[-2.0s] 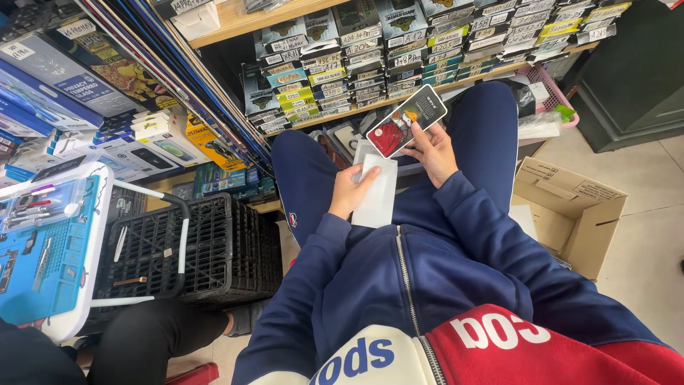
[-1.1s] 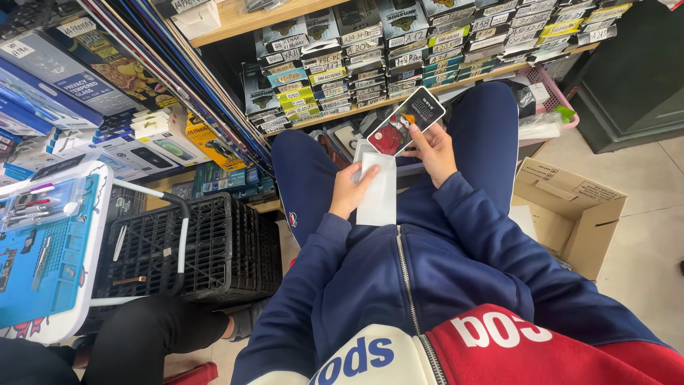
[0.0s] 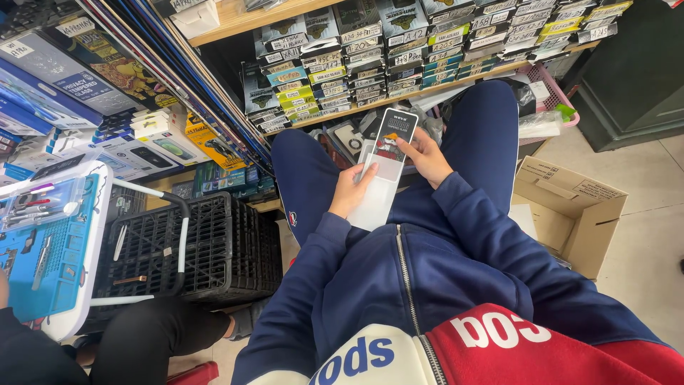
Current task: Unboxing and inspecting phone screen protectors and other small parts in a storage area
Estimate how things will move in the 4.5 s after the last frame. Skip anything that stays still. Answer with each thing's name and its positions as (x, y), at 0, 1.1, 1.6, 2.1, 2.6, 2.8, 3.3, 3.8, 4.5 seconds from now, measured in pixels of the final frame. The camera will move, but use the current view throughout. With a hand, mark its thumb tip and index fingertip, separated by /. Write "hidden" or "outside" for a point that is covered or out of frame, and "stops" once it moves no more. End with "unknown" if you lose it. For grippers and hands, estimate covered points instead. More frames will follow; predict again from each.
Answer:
red and black screen protector: (391, 144) (383, 179) hidden hidden hidden hidden hidden hidden hidden
translucent white sleeve: (377, 192) (383, 179) (464, 117) (564, 235) (530, 269) (529, 272) hidden hidden hidden
translucent white sleeve: (364, 160) (364, 161) (375, 178) (373, 182) (372, 181) (369, 179) (371, 173) (377, 175) (378, 174)
left hand: (381, 164)/(382, 172) (379, 162)/(380, 166) (373, 166)/(382, 170) (374, 173)/(382, 175) (373, 172)/(381, 170) (366, 173)/(372, 162) (371, 166)/(355, 141) (376, 168)/(373, 161) (376, 169)/(373, 168)
right hand: (392, 138)/(394, 126) (390, 150)/(389, 143) (495, 96)/(496, 96) (594, 229)/(599, 232) (538, 277)/(543, 279) (552, 216)/(558, 215) (385, 138)/(380, 134) (385, 146)/(386, 152) (388, 143)/(389, 151)

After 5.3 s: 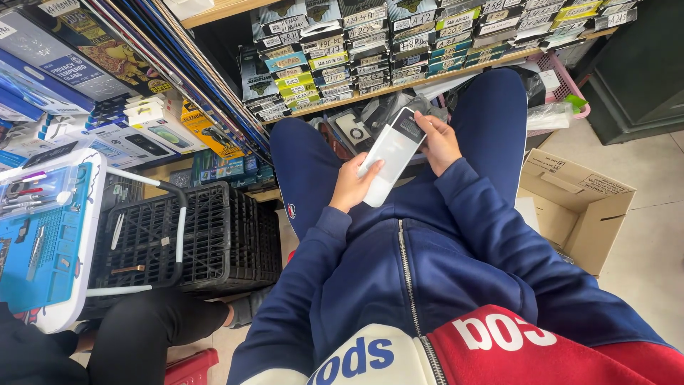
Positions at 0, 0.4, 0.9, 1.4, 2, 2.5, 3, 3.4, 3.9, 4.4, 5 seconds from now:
red and black screen protector: (399, 139) (402, 125) (413, 111) (394, 127) (394, 129) (393, 129) (390, 129) (388, 129) (383, 127) (381, 126) (377, 126)
translucent white sleeve: (386, 167) (383, 164) (375, 160) (375, 169) (374, 169) (372, 168) (372, 168) (369, 167) (367, 165) stops
left hand: (382, 162)/(377, 162) (378, 157)/(375, 161) (372, 152)/(373, 157) (376, 151)/(376, 160) (375, 153)/(375, 160) (374, 153)/(375, 158) (373, 153)/(372, 156) (369, 154)/(369, 155) (367, 150)/(365, 151) stops
right hand: (414, 115)/(411, 123) (405, 118)/(405, 126) (418, 105)/(415, 115) (400, 121)/(417, 85) (399, 124)/(408, 96) (393, 129)/(396, 103) (385, 140)/(382, 113) (379, 173)/(366, 151) (381, 153)/(372, 134) (392, 136)/(396, 110) (391, 137)/(391, 113)

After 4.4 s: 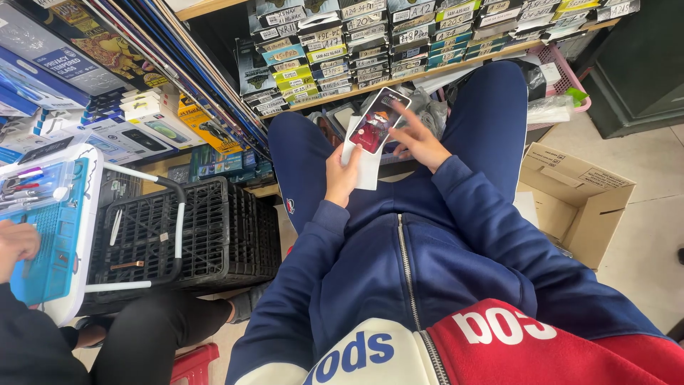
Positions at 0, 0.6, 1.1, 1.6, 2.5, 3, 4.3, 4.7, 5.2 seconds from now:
red and black screen protector: (379, 120) (375, 119) (373, 116) (383, 124) (391, 126) (391, 129) (387, 128) (387, 124) (383, 124)
right hand: (390, 130)/(394, 104) (389, 131)/(389, 107) (383, 141)/(372, 140) (389, 134)/(390, 111) (375, 161)/(362, 144) (386, 137)/(387, 111) (396, 127)/(405, 100) (378, 149)/(367, 135) (376, 161)/(364, 145)

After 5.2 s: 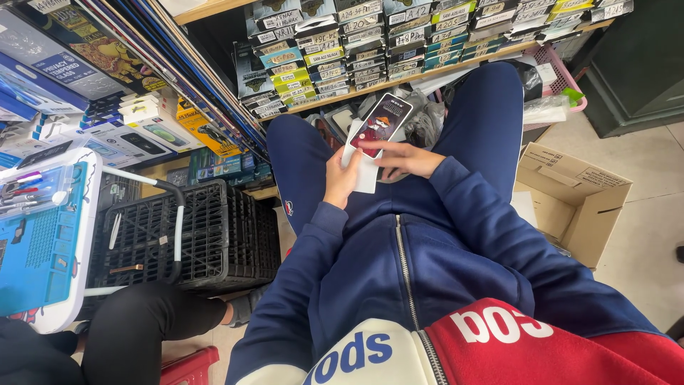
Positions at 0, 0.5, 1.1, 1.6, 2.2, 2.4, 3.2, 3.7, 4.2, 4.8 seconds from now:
red and black screen protector: (381, 125) (377, 125) (374, 122) (381, 125) (388, 130) (390, 129) (388, 134) (421, 100) (408, 106) (393, 128)
translucent white sleeve: (364, 161) (362, 161) (361, 159) (364, 163) (368, 165) (368, 166) (375, 178) (375, 170) stops
left hand: (364, 148)/(363, 150) (361, 145)/(362, 148) (361, 145)/(362, 148) (365, 148)/(365, 150) (369, 150)/(368, 150) (370, 153)/(369, 152) (370, 145)/(379, 157) stops
right hand: (374, 162)/(362, 146) (388, 133)/(387, 111) (388, 131)/(381, 121) (375, 164)/(362, 149) (379, 147)/(374, 123) (374, 158)/(363, 144) (393, 122)/(390, 126) (431, 99)/(428, 97) (417, 105)/(414, 104) (398, 119)/(395, 116)

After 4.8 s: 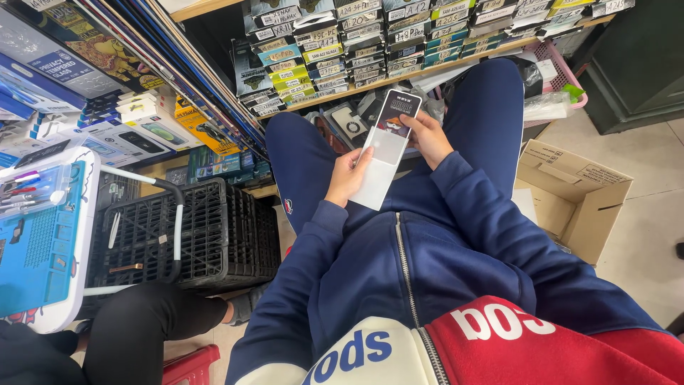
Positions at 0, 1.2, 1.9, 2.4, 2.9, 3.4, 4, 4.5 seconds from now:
translucent white sleeve: (378, 169) (512, 87) (514, 251) (511, 250) hidden hidden hidden hidden
stack of white sleeved screen protectors: hidden (517, 252) (517, 252) (517, 252) (517, 249) (523, 225) (466, 136) (392, 175)
left hand: (371, 149)/(375, 153) (373, 154)/(381, 156) (371, 160)/(380, 157) (371, 160)/(380, 158) (372, 160)/(381, 159) (373, 161)/(382, 159) (368, 142)/(389, 145) (377, 168)/(413, 170)
right hand: (398, 116)/(396, 114) (553, 87)/(558, 72) (530, 266)/(540, 264) (520, 255)/(533, 266) (519, 249)/(538, 263) (528, 226)/(546, 231) (463, 139)/(472, 129) (415, 142)/(419, 119)

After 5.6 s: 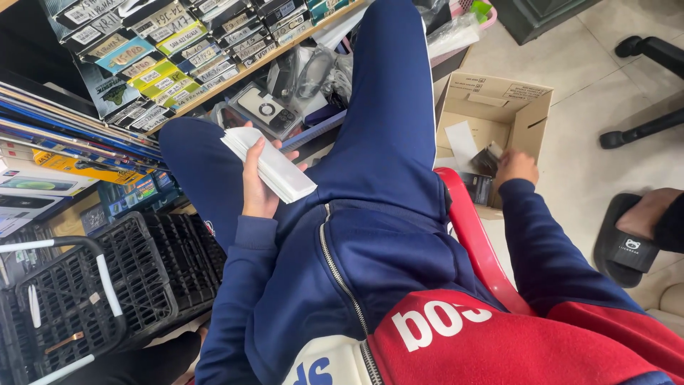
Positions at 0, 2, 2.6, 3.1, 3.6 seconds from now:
stack of white sleeved screen protectors: (268, 165) hidden (221, 169) (228, 158) (250, 132)
blue screen protector box: (488, 160) (313, 139) (296, 166) (281, 161) (279, 140)
right hand: (507, 163)/(503, 162) (296, 179)/(278, 112) (289, 200)/(269, 142) (283, 195)/(265, 137) (279, 174)/(272, 114)

